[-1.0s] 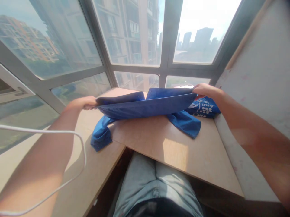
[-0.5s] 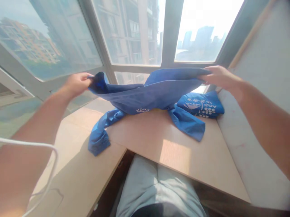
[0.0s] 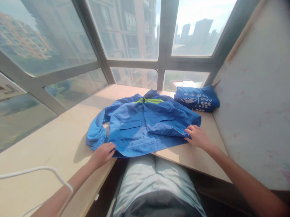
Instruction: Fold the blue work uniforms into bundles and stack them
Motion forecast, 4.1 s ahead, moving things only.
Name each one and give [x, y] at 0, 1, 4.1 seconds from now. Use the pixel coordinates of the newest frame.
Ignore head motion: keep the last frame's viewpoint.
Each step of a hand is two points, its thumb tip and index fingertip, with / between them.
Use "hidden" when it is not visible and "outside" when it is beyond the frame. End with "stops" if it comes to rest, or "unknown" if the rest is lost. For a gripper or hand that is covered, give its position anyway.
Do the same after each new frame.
blue work jacket with yellow stripes: [146, 124] [144, 126] [140, 120]
left hand: [115, 150]/[116, 151] [105, 151]/[105, 144] unknown
right hand: [184, 136]/[183, 131] [189, 134]/[190, 131] [181, 131]/[181, 132]

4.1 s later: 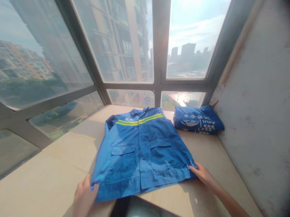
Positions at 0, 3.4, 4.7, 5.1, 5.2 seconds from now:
blue work jacket with yellow stripes: [140, 151] [125, 151] [127, 158] [128, 155] [128, 154]
right hand: [190, 165]/[190, 165] [119, 121]/[123, 116] [131, 136]/[130, 132] [129, 134]/[129, 134] [133, 127]/[133, 127]

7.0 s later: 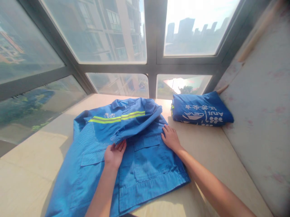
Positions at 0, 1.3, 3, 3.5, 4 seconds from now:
blue work jacket with yellow stripes: [125, 154] [121, 152] [123, 151] [123, 150] [135, 146]
left hand: [116, 142]/[123, 138] [155, 141]/[156, 140] [165, 172]/[161, 165] [151, 135]/[153, 129] [147, 111]/[145, 106]
right hand: [162, 134]/[162, 128] [163, 134]/[162, 129] [180, 153]/[180, 144] [158, 133]/[154, 131] [154, 116]/[155, 111]

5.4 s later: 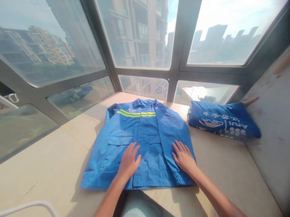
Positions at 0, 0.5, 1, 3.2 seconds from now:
blue work jacket with yellow stripes: [140, 143] [144, 151] [144, 151] [140, 148]
left hand: [138, 155]/[140, 147] [98, 146]/[98, 143] [85, 133]/[84, 131] [58, 96]/[49, 99]
right hand: [175, 153]/[173, 144] [183, 159]/[180, 149] [184, 160]/[182, 150] [185, 162]/[183, 151]

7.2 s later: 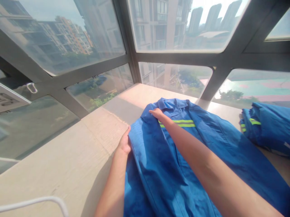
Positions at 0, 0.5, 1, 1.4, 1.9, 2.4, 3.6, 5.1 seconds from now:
blue work jacket with yellow stripes: [177, 160] [180, 161] [184, 170] [188, 176] [188, 182] [182, 174] [183, 177] [182, 161]
left hand: [132, 127]/[137, 128] [128, 131]/[130, 127] [130, 133]/[133, 132] [155, 198]/[149, 183] outside/[113, 204] outside/[120, 214] [170, 184]/[165, 165] [131, 119]/[135, 122]
right hand: [150, 111]/[151, 113] [160, 116]/[160, 112] [193, 203]/[190, 180] [183, 206]/[179, 181] outside outside/[205, 197] [209, 186]/[207, 169] [166, 117]/[165, 112]

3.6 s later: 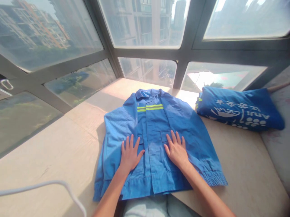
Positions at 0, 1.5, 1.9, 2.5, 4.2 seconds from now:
blue work jacket with yellow stripes: [150, 143] [152, 134] [151, 132] [149, 130] [151, 142]
left hand: [142, 150]/[139, 138] [111, 109]/[115, 111] [113, 110]/[116, 111] [113, 115]/[113, 110] [112, 138]/[110, 136]
right hand: [167, 145]/[167, 136] [141, 105]/[141, 101] [135, 95]/[136, 96] unknown

